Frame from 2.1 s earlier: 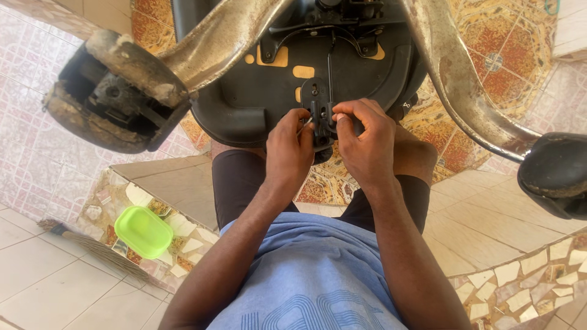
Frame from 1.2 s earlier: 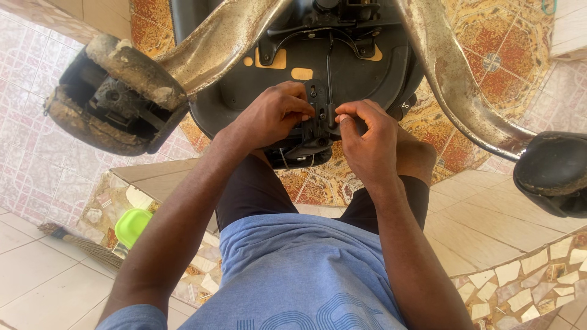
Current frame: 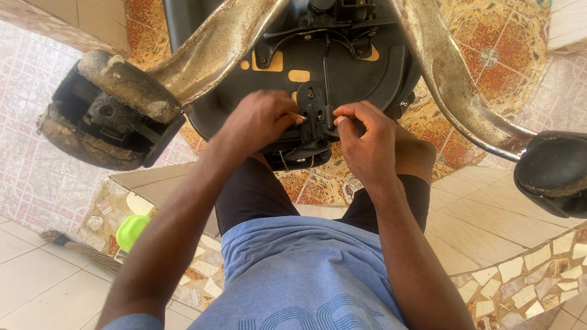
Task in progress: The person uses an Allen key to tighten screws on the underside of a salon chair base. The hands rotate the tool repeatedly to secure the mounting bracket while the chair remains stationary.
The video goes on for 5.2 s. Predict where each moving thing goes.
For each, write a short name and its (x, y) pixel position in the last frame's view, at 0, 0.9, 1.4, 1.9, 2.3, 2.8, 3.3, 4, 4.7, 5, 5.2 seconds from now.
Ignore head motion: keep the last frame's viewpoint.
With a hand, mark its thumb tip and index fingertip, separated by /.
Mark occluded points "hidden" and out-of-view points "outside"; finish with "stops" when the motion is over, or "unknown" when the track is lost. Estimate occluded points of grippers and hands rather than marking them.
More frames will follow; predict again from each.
silver Allen key: (300, 117) (301, 117) (304, 116) (304, 115) (305, 128) (305, 123) (305, 128) (301, 118) (305, 114) (306, 115) (305, 119)
left hand: (298, 122)/(293, 119) (296, 119)/(306, 112) (300, 122)/(311, 115) (296, 115)/(310, 115) (306, 137)/(301, 124) (306, 141)/(300, 139) (308, 139)/(300, 141) (295, 119)/(303, 113) (296, 114)/(312, 113) (299, 115)/(312, 112) (293, 120)/(308, 116)

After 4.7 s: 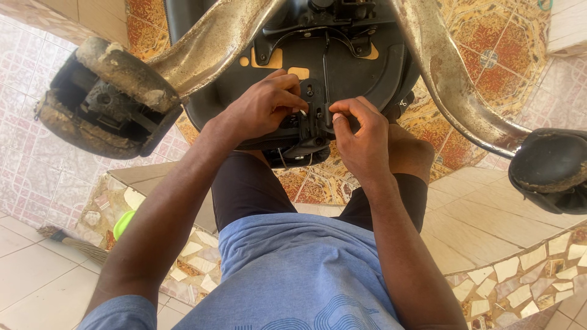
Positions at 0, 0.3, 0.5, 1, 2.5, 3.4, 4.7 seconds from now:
silver Allen key: (302, 111) (303, 112) (301, 116) hidden (300, 115) (303, 125) (305, 86)
left hand: (293, 111)/(308, 110) (296, 112)/(309, 109) (290, 116)/(304, 112) (305, 132)/(305, 115) (292, 111)/(304, 111) (303, 131)/(299, 126) (294, 84)/(306, 82)

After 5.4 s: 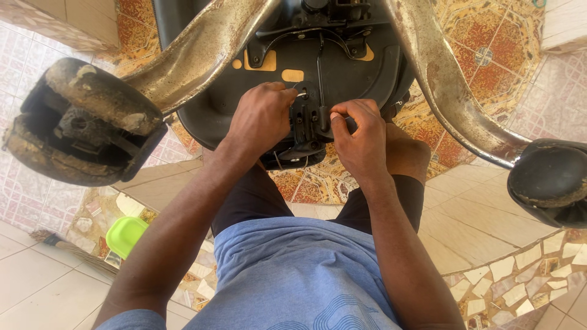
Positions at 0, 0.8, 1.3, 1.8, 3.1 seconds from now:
left hand: (283, 102)/(294, 94) (284, 99)/(291, 94) (293, 88)/(301, 87) (298, 87)/(304, 88) (295, 118)/(298, 99)

